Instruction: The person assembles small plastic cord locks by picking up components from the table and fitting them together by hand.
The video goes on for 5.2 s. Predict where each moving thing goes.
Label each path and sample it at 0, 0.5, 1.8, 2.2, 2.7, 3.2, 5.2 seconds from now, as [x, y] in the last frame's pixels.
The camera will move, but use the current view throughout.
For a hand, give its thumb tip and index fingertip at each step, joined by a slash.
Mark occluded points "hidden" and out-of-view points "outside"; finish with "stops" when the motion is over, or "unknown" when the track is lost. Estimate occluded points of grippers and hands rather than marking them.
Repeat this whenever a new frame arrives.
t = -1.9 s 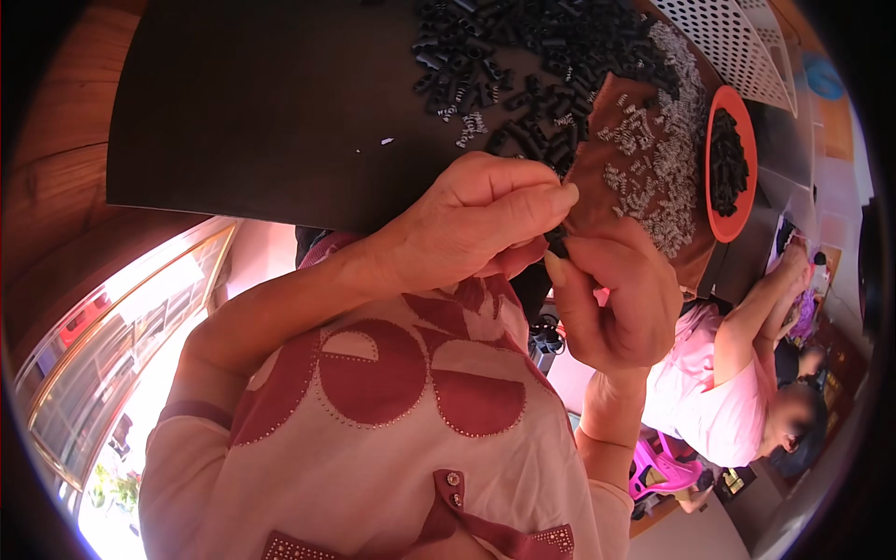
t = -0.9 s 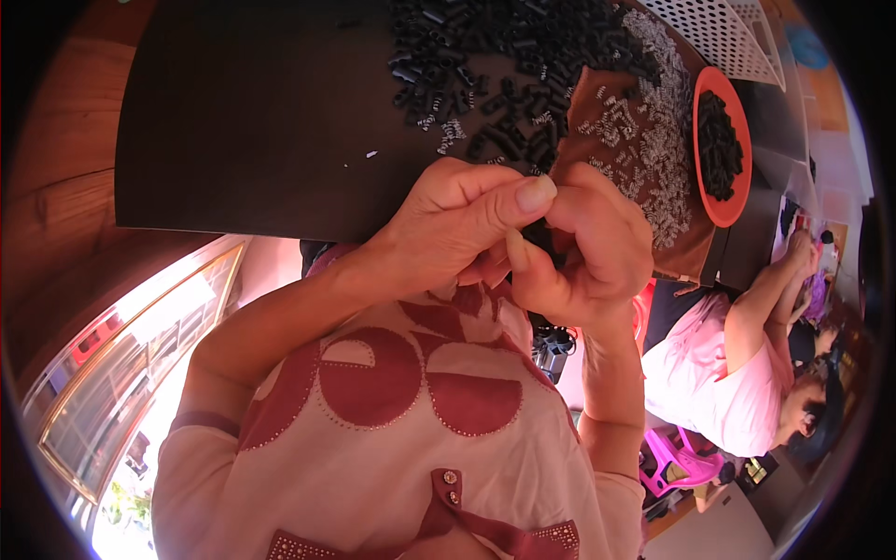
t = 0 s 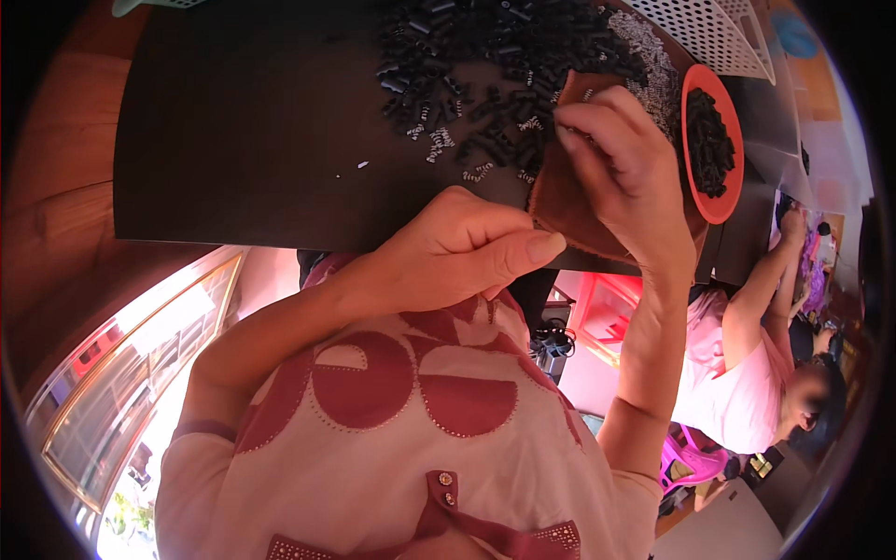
black cord lock barrel: hidden hidden [520, 179] [519, 228] [470, 246] [468, 247] [459, 204]
left hand: [553, 236]/[492, 282] [548, 235]/[496, 276] [490, 153]/[521, 200] [500, 208]/[526, 227] [446, 214]/[463, 238] [448, 220]/[465, 243] [428, 173]/[458, 198]
right hand: [574, 129]/[573, 115] [548, 90]/[539, 70] [522, 192]/[531, 174] [523, 228]/[525, 211] [471, 108]/[471, 89] [517, 99]/[510, 73] [483, 207]/[459, 175]

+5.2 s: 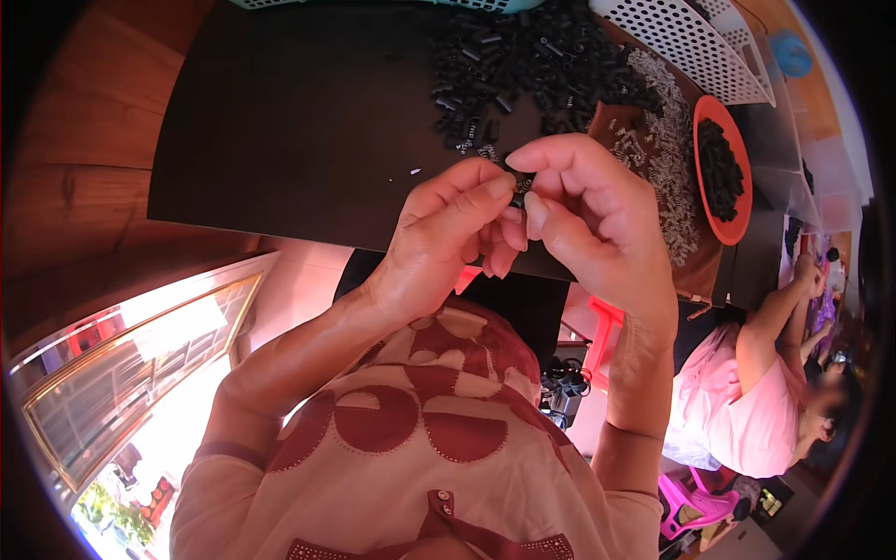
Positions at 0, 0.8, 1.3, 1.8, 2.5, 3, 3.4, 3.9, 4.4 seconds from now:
black cord lock barrel: [517, 200] [519, 211] [512, 199] [582, 213] [562, 243] [566, 251] [566, 250] [565, 256] [564, 265]
black cord lock plunger: hidden [544, 94] [556, 115] [632, 233] [600, 270] [578, 261] [576, 259] [571, 262] [573, 274]
left hand: [492, 170]/[514, 196] [497, 177]/[509, 209] [491, 168]/[507, 201] [564, 180]/[577, 202] [550, 204]/[555, 241] [557, 213]/[558, 250] [563, 211]/[563, 251] [565, 219]/[555, 260] [563, 225]/[554, 265]
right hand: [540, 200]/[523, 169] [552, 102]/[550, 88] [566, 118]/[569, 107] [615, 244]/[638, 229] [580, 268]/[607, 256] [567, 265]/[593, 258] [560, 267]/[587, 259] [553, 267]/[580, 258] [534, 284]/[580, 263]

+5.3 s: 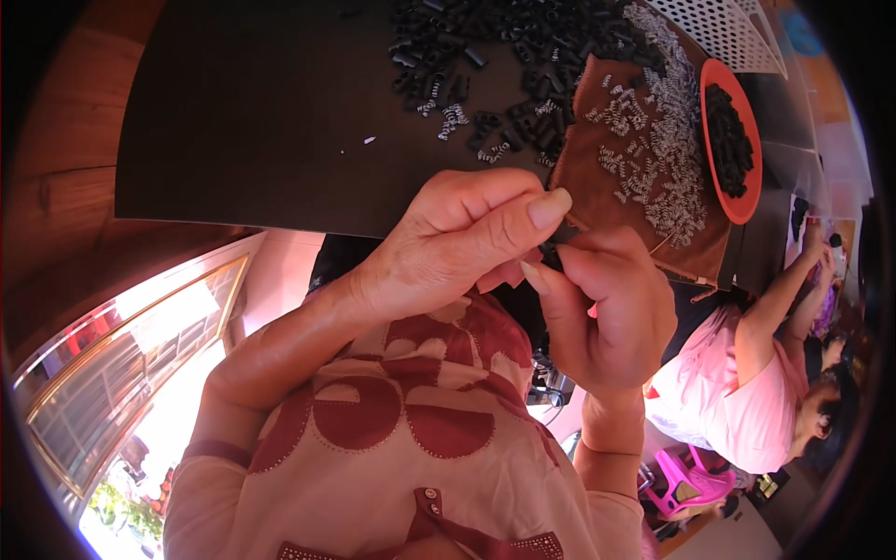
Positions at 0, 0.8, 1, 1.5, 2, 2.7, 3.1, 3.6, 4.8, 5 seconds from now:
black cord lock barrel: [549, 253] [547, 259] [545, 262] [543, 257] [555, 272] hidden hidden hidden hidden hidden
left hand: [555, 197]/[532, 255] [552, 195]/[520, 250] [558, 207]/[528, 258] [550, 192]/[533, 251] [563, 216]/[526, 273] [570, 219]/[494, 272] [575, 221]/[510, 273] [574, 220]/[510, 270] [506, 155]/[524, 201] [516, 157]/[526, 205]
right hand: [524, 261]/[568, 258] [504, 273]/[543, 193] [500, 261]/[539, 210] [500, 256]/[559, 247] [510, 265]/[560, 246] [686, 100]/[682, 82] [549, 51]/[541, 35] [516, 69]/[517, 51] [613, 198]/[622, 185] [684, 166]/[683, 152]

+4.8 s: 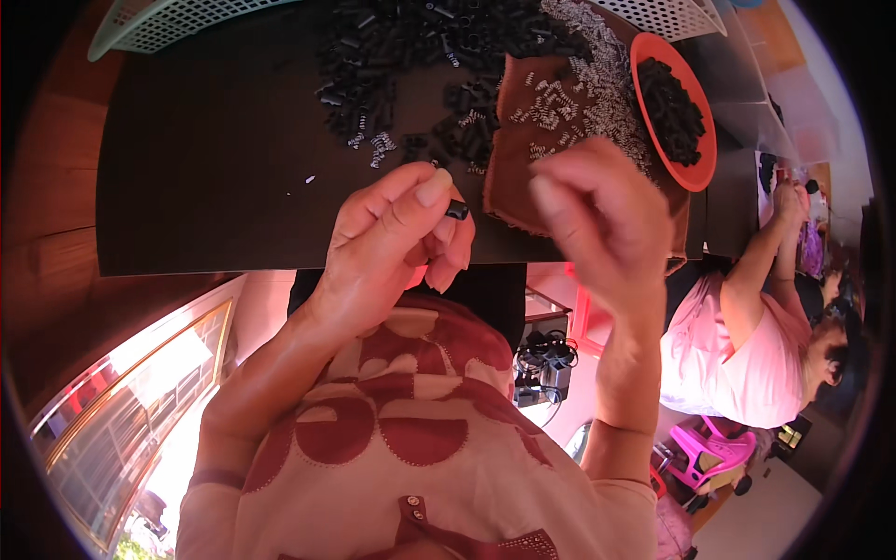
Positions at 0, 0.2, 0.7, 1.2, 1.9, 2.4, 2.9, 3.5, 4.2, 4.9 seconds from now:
black cord lock barrel: [456, 210] [461, 210] [458, 216] [447, 191] [421, 163] [443, 199] [417, 186] [398, 193] [396, 188] [397, 185]
small metal spring: hidden hidden hidden [575, 111] [421, 158] hidden hidden hidden hidden hidden
left hand: [424, 171]/[452, 210] [434, 171]/[455, 213] [427, 182]/[455, 211] [415, 158]/[439, 205] [383, 134]/[434, 178] [406, 157]/[439, 202] [383, 148]/[410, 192] [368, 149]/[385, 206] [360, 144]/[380, 201] [361, 145]/[388, 195]
right hand: [540, 190]/[544, 176] [620, 144]/[617, 131] [605, 123]/[598, 113] [583, 124]/[584, 119] [443, 162]/[433, 140] [516, 112]/[511, 102] [463, 49]/[440, 32] [472, 66]/[459, 56] [479, 53]/[463, 39] [432, 52]/[439, 49]

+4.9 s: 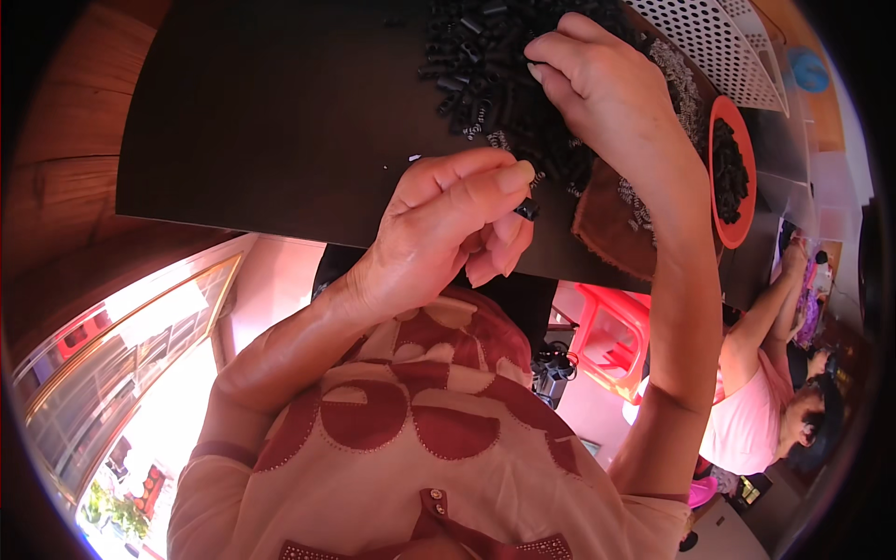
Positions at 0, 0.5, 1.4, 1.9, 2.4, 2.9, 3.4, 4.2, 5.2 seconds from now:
black cord lock barrel: [526, 209] [521, 205] [526, 204] [534, 220] [548, 224] [545, 230] [544, 228] [545, 237] [549, 238]
black cord lock plunger: hidden [592, 151] [571, 204] [571, 238] [564, 237] [561, 236] [559, 235] [557, 245] [562, 243]
left hand: [502, 158]/[510, 214] [501, 152]/[494, 216] [506, 158]/[510, 213] [525, 169]/[521, 225] [533, 180]/[542, 222] [532, 185]/[529, 234] [532, 183]/[544, 225] [536, 192]/[535, 241] [540, 191]/[536, 242]
right hand: [563, 74]/[570, 73] [611, 155]/[593, 136] [576, 215]/[587, 198] [597, 217]/[597, 204] [590, 219]/[593, 209] [562, 231]/[578, 219] [562, 229]/[572, 237] [552, 256]/[557, 239] [566, 250]/[566, 244]

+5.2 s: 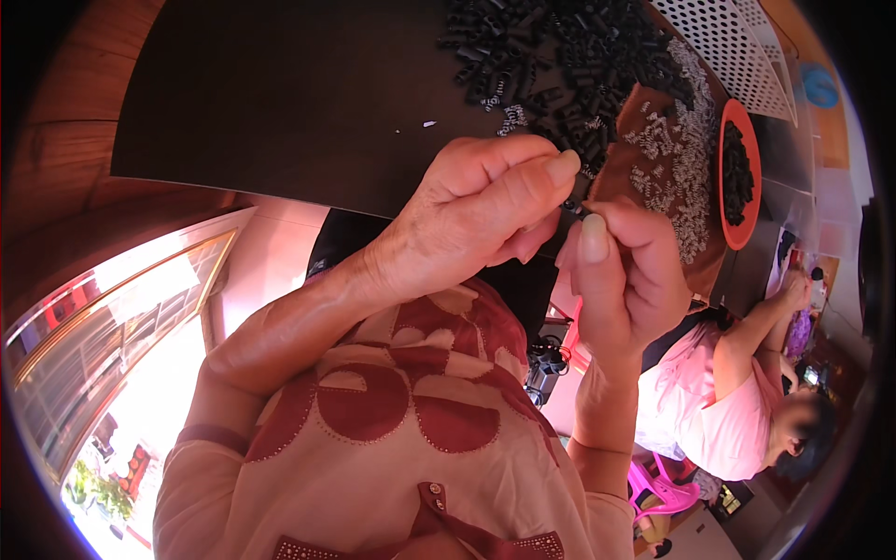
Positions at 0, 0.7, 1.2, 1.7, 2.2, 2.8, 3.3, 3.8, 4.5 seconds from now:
black cord lock barrel: [570, 207] [566, 203] [562, 205] [566, 220] [563, 236] [561, 245] [558, 238] [731, 181] hidden
black cord lock plunger: [582, 214] [578, 209] [573, 220] [568, 232] [563, 246] hidden hidden hidden hidden
left hand: [563, 157]/[555, 212] [559, 158]/[554, 211] [562, 158]/[563, 208] [566, 152]/[545, 227] [574, 173]/[545, 235] [576, 180]/[554, 235] unknown
right hand: [585, 222]/[586, 215] [577, 222]/[583, 215] [563, 216]/[575, 214] [559, 236]/[577, 227] [546, 253]/[579, 227] [532, 243]/[571, 202] [522, 235]/[575, 221] [715, 189]/[729, 179] unknown

